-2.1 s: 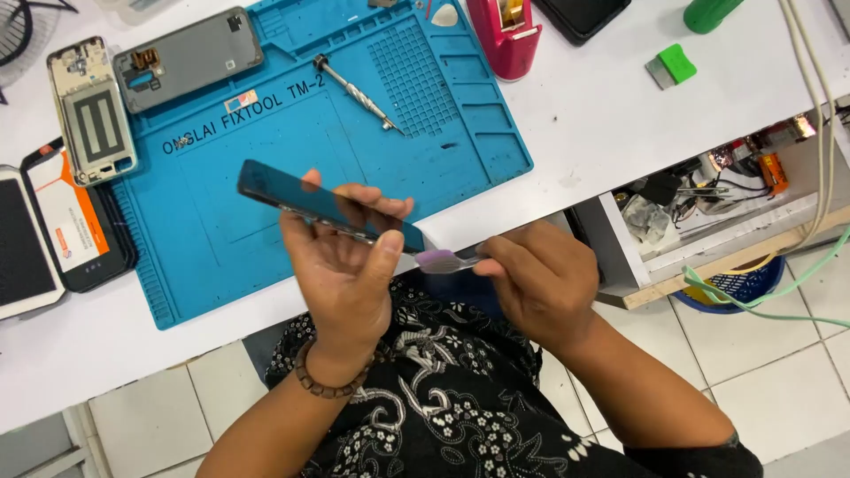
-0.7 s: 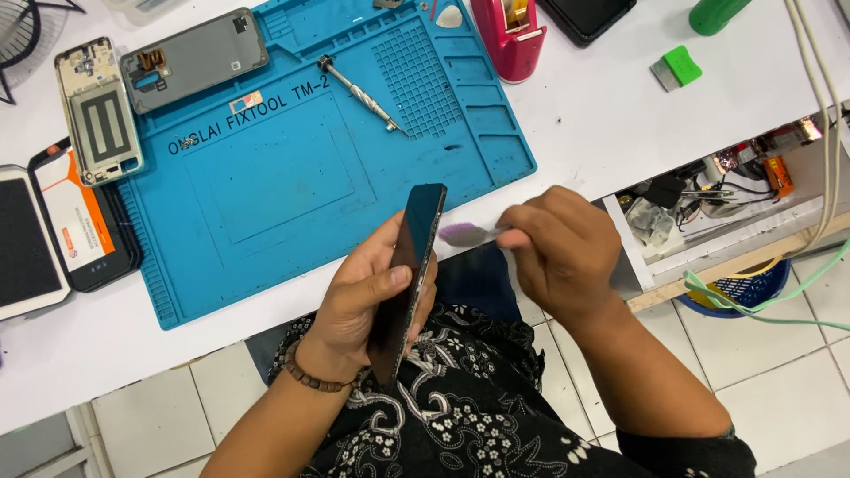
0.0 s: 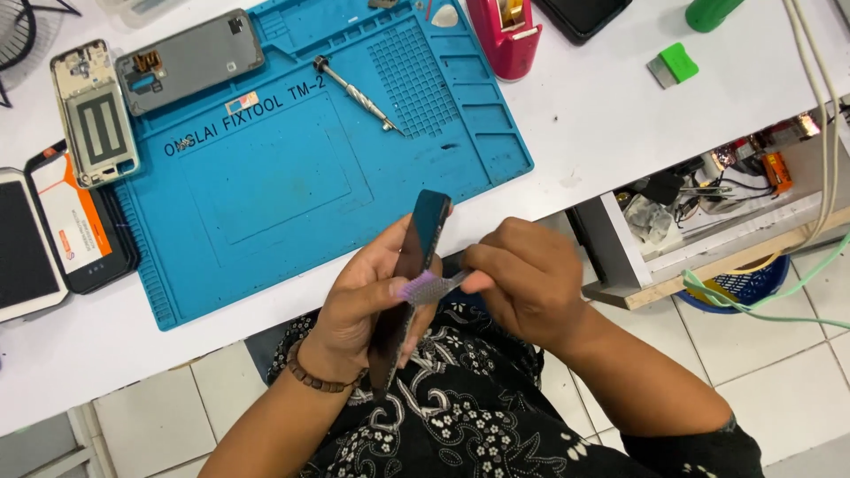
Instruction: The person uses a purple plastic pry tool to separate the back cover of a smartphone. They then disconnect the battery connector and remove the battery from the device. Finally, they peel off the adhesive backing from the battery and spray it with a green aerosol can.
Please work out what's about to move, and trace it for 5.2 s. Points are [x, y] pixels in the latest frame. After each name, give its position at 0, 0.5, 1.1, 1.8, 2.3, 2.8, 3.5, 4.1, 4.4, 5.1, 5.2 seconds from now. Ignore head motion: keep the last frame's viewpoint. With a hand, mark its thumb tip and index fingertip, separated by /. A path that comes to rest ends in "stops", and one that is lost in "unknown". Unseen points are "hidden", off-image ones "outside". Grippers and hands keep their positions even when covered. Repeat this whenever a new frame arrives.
opened black smartphone: [409, 289] [406, 299] [390, 262] [377, 243] [375, 242] [379, 259] [396, 280] [394, 288] [395, 285] [407, 291] [418, 295]
small purple-tipped brush: [441, 285] [470, 243] [467, 261] [405, 333] [413, 342] [432, 283] [436, 250] [462, 194] [490, 197] [474, 252] [488, 262]
left hand: [407, 284]/[450, 209] [408, 298]/[459, 223] [382, 254]/[420, 178] [370, 239]/[398, 167] [368, 235]/[394, 166] [372, 247]/[397, 179] [396, 278]/[409, 193] [401, 286]/[393, 185] [414, 309]/[375, 204] [400, 280]/[387, 280] [407, 286]/[396, 284]
right hand: [461, 281]/[464, 266] [494, 241]/[490, 226] [486, 263]/[478, 255] [423, 322]/[423, 301] [430, 332]/[427, 304] [455, 282]/[447, 259] [458, 248]/[453, 238] [485, 200]/[479, 192] [523, 194]/[508, 195] [507, 244]/[512, 233] [518, 249]/[522, 237]

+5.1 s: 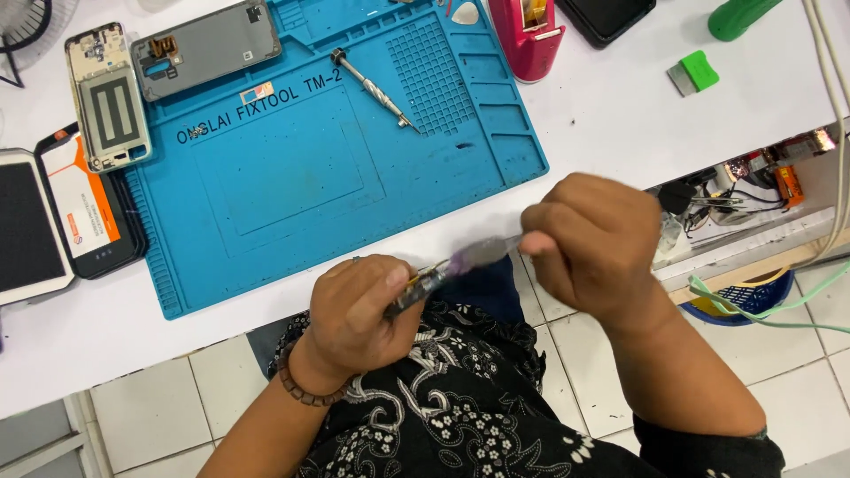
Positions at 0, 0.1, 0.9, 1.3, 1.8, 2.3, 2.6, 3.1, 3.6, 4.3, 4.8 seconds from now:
opened black smartphone: [420, 287] [431, 292] [373, 247] [345, 248] [345, 245] [355, 252] [352, 238] [240, 129] [210, 121] [224, 134] [225, 136]
small purple-tipped brush: [491, 250] [506, 260] [714, 175] hidden hidden hidden hidden hidden hidden hidden hidden
white drawer full of parts: [737, 220] [737, 220] [737, 220] [737, 220] [737, 220] [714, 220] [677, 200] [569, 169] hidden hidden hidden
left hand: [412, 276]/[402, 275] [418, 282]/[410, 280] [359, 245]/[373, 177] [301, 215]/[396, 194] [292, 209]/[412, 177] [302, 212]/[411, 182] [300, 195]/[411, 171] [176, 81]/[287, 74] [156, 85]/[259, 95] [180, 104]/[259, 102] [187, 106]/[259, 94]
right hand: [527, 243]/[529, 232] [539, 248]/[539, 236] [731, 190]/[698, 204] [708, 210]/[703, 242] [710, 231]/[687, 227] [724, 221]/[704, 218] [723, 184]/[704, 160] [415, 30]/[409, 32] [263, 91]/[236, 55] [259, 100]/[230, 78] [252, 96]/[226, 73]

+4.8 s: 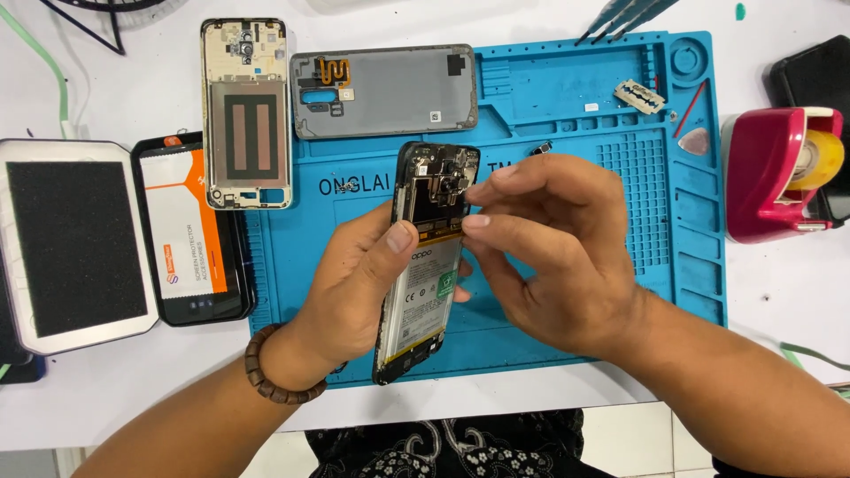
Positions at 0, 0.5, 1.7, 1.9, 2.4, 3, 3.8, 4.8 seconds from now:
left hand: [407, 233]/[460, 199] [407, 229]/[461, 209] [401, 217]/[461, 229] [407, 220]/[466, 231] [400, 214]/[460, 233] [409, 226]/[463, 229] [417, 232]/[460, 251] [393, 193]/[463, 223]
right hand: [473, 222]/[482, 221] [479, 219]/[478, 224] [476, 245]/[464, 246] [461, 252]/[449, 243] [482, 244]/[466, 255] [480, 239]/[463, 248] [469, 265]/[441, 261] [472, 255]/[458, 265]

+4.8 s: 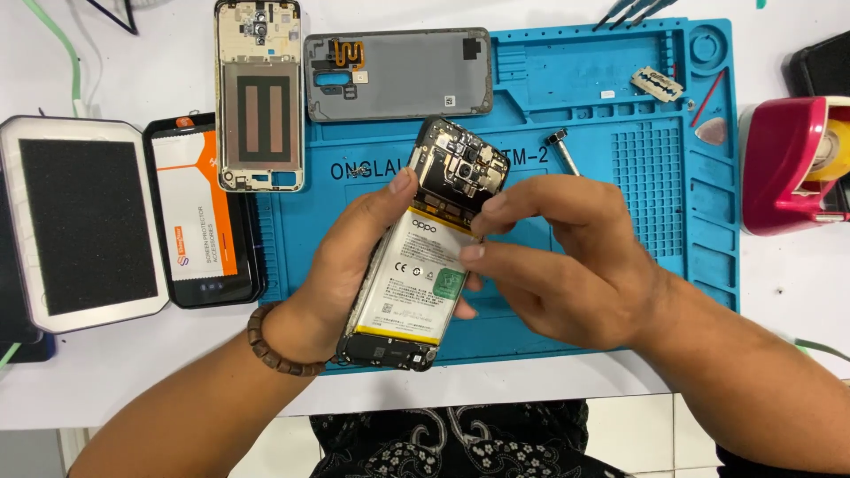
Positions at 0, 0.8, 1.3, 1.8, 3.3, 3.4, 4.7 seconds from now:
opened black smartphone: [422, 244] [418, 241] [411, 252] [409, 242] [430, 219] [430, 219] [433, 232]
left hand: [408, 176]/[477, 210] [407, 174]/[470, 214] [411, 177]/[473, 224] [413, 173]/[468, 205] [415, 200]/[460, 208] [418, 205]/[459, 209] [422, 211]/[451, 217]
right hand: [487, 241]/[474, 249] [482, 230]/[484, 224] [495, 268]/[491, 250] [471, 260]/[467, 254] [449, 270]/[462, 264] [450, 267]/[463, 264] [455, 299]/[459, 278]

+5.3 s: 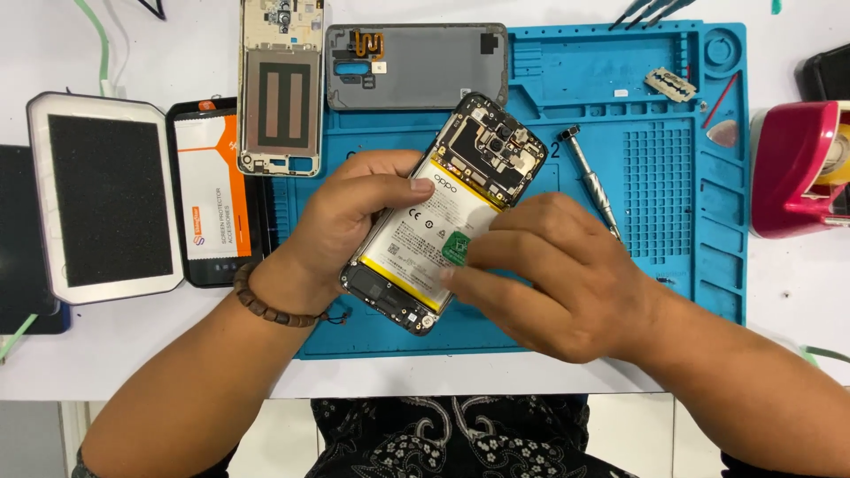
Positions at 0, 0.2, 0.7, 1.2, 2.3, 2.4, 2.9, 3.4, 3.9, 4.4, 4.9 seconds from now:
opened black smartphone: [444, 212] [447, 212] [450, 215] [450, 226] [495, 188] [486, 195] [484, 214] [478, 230] [462, 221] [468, 231] [471, 222]
left hand: [428, 183]/[463, 194] [432, 190]/[464, 200] [452, 195]/[474, 190] [446, 193]/[486, 143] [445, 274]/[406, 77] [471, 259]/[394, 85] [486, 306]/[433, 128] [483, 320]/[403, 123] [477, 292]/[383, 79] [487, 298]/[461, 129] [488, 292]/[462, 122]
right hand: [468, 279]/[455, 266] [473, 274]/[457, 268] [465, 283]/[453, 270] [478, 297]/[464, 295] [548, 236]/[529, 222] [536, 242]/[518, 240] [531, 259]/[526, 253] [534, 274]/[515, 285] [501, 294]/[524, 275] [498, 250]/[551, 246] [489, 231]/[540, 222]

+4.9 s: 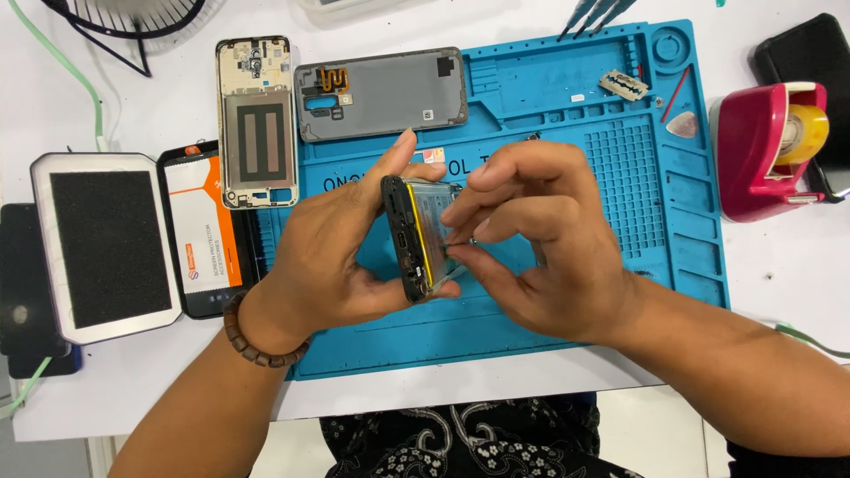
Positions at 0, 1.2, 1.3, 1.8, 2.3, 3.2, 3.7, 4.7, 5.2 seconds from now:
opened black smartphone: [430, 236] [429, 239] [429, 240] [429, 251] [420, 239] [416, 234] [404, 220] [433, 238] [440, 233]
left hand: [457, 300]/[409, 146] [461, 302]/[411, 149] [461, 304]/[412, 149] [466, 307]/[418, 158] [455, 298]/[407, 146] [445, 307]/[418, 162] [434, 298]/[400, 155] [446, 325]/[411, 128] [460, 309]/[466, 194]
right hand: [450, 243]/[488, 231] [458, 237]/[493, 214] [461, 238]/[493, 214] [464, 240]/[472, 237] [469, 258]/[461, 243] [460, 264]/[485, 265] [462, 281]/[496, 274] [450, 316]/[495, 311] [438, 311]/[482, 316]

